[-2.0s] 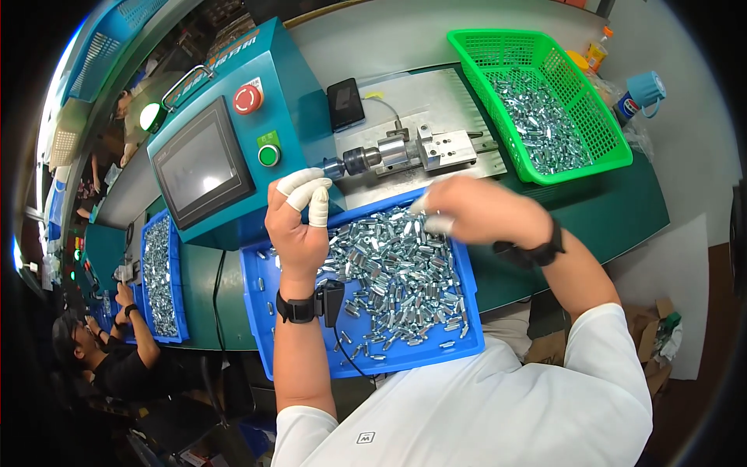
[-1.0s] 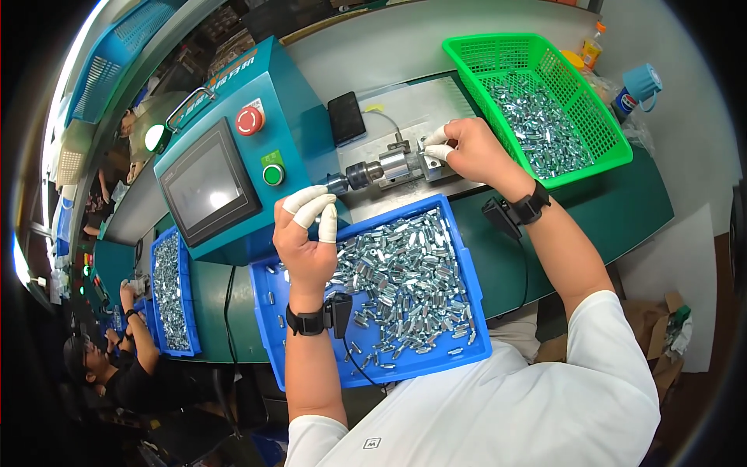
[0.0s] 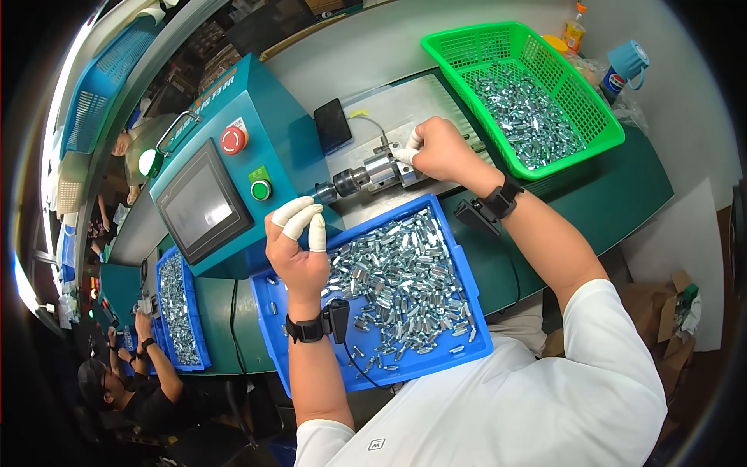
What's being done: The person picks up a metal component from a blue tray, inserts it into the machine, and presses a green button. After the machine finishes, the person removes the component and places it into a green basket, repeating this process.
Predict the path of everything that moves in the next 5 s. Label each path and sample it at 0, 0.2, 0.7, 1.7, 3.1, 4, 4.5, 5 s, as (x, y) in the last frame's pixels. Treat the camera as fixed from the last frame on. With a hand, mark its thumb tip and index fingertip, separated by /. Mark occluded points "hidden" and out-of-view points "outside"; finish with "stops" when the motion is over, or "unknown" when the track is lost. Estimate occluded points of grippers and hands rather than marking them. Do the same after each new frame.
small silver metal component: (393, 151) (392, 150) (404, 145) (395, 134) (398, 145) (386, 149) (388, 148) hidden
sliding metal fixture block: (410, 168) (408, 168) (418, 162) (424, 155) (421, 160) (411, 165) (410, 165) (404, 163)
right hand: (397, 156)/(413, 158) (397, 156)/(412, 159) (408, 151)/(425, 152) (407, 137)/(400, 124) (423, 147)/(427, 146) (406, 158)/(407, 156) (409, 158)/(409, 156) (415, 173)/(411, 159)

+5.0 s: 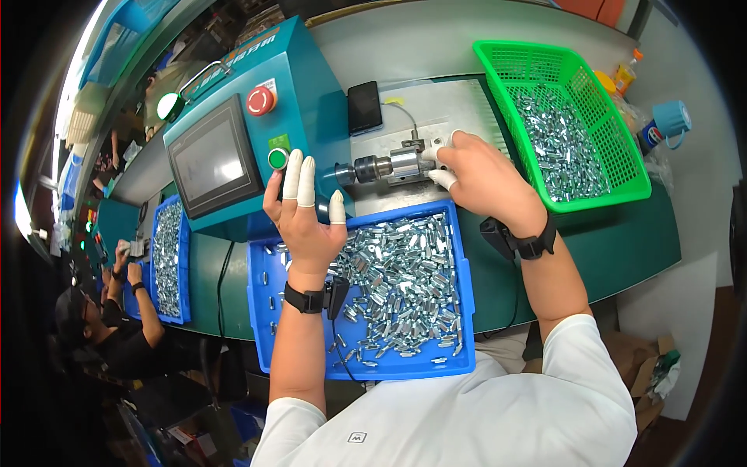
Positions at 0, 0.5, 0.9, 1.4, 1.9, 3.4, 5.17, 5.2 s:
small silver metal component: hidden hidden hidden (396, 198) (438, 144) (433, 149) hidden hidden
right hand: (440, 175)/(440, 160) (527, 123)/(535, 109) (417, 242)/(396, 236) (414, 204)/(400, 194) (440, 147)/(449, 148) (439, 158)/(441, 160) (451, 230)/(430, 216) (443, 245)/(421, 234)

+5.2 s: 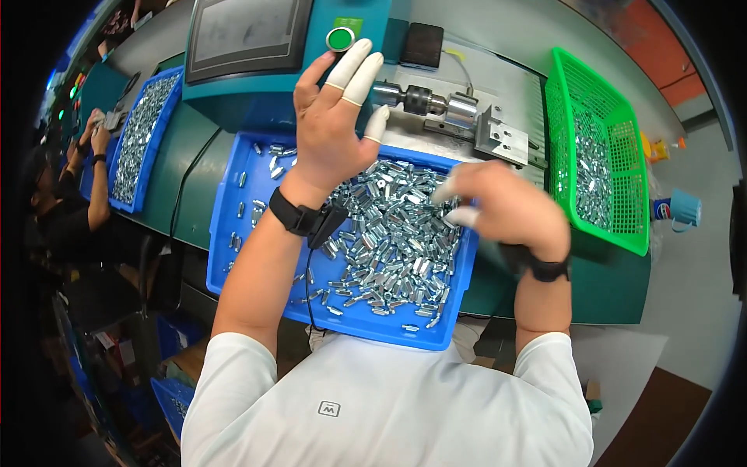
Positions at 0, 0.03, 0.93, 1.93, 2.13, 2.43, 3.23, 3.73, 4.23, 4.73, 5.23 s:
small silver metal component: hidden hidden (499, 116) (494, 113) (491, 118) (492, 114) (481, 121) (478, 120) (484, 120) hidden hidden
sliding metal fixture block: (502, 139) (502, 139) (502, 139) (502, 139) (502, 139) (502, 139) (495, 132) (496, 131) (503, 131) (529, 135) (529, 135)
right hand: (476, 199)/(462, 176) (461, 211)/(444, 191) (502, 117)/(509, 124) (502, 113)/(511, 113) (497, 119)/(504, 116) (499, 117)/(504, 115) (485, 129)/(495, 132) (485, 128)/(490, 127) (489, 129)/(492, 124) (495, 132)/(498, 111) (485, 198)/(483, 182)

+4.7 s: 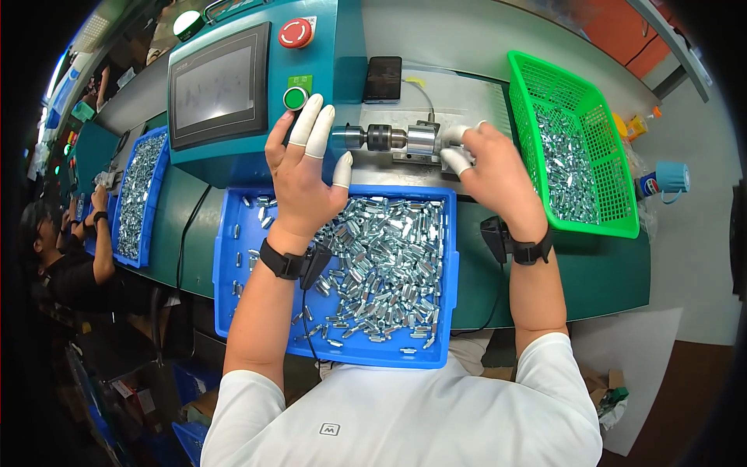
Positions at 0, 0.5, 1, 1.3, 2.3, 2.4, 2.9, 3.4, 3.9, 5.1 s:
small silver metal component: hidden hidden hidden (467, 132) (441, 141) (439, 139) (438, 139) (441, 139) hidden hidden
right hand: (454, 153)/(453, 131) (455, 218)/(451, 203) (440, 240)/(432, 234) (467, 145)/(464, 137) (445, 142)/(455, 150) (441, 141)/(451, 149) (439, 141)/(448, 149) (446, 144)/(453, 146) (451, 160)/(450, 141) (427, 233)/(413, 233)

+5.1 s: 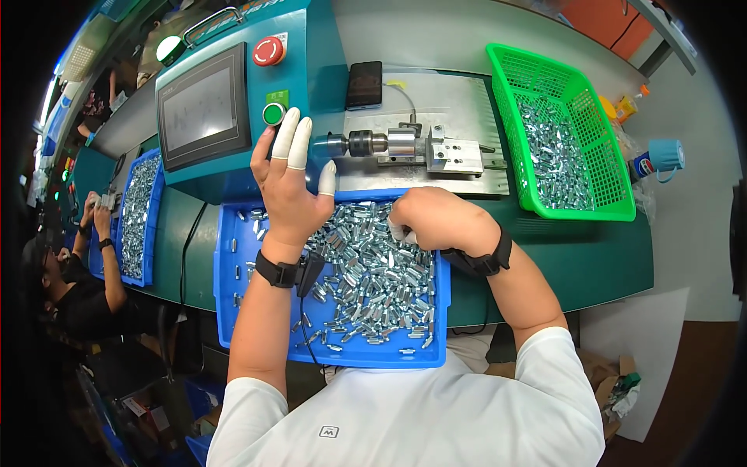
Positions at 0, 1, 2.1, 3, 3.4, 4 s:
sliding metal fixture block: (454, 154) (454, 154) (454, 154) (429, 156) stops
right hand: (420, 233)/(406, 234) (446, 140)/(443, 134) (444, 142)/(454, 146) (427, 144)/(435, 147) (425, 143)/(433, 146) (434, 143)/(436, 134)

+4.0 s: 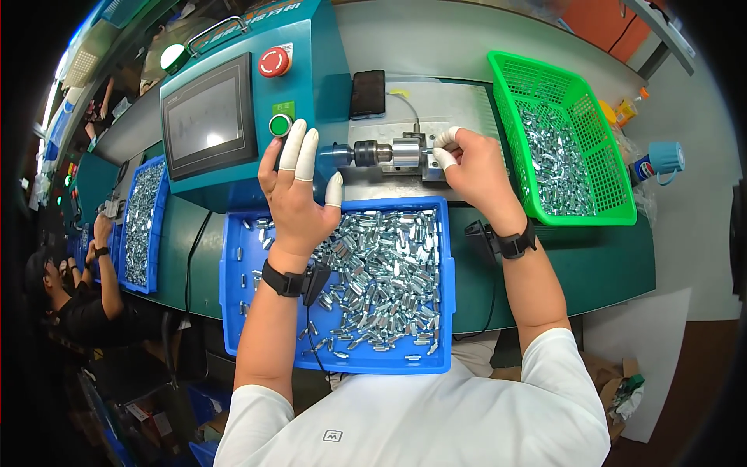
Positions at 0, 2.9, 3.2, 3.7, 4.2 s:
small silver metal component: hidden hidden hidden (413, 167) (439, 141)
sliding metal fixture block: (434, 165) (454, 164) stops
right hand: (436, 152)/(438, 143) (420, 260)/(410, 252) (414, 259)/(401, 251) (417, 183)/(407, 166) (442, 138)/(446, 133)

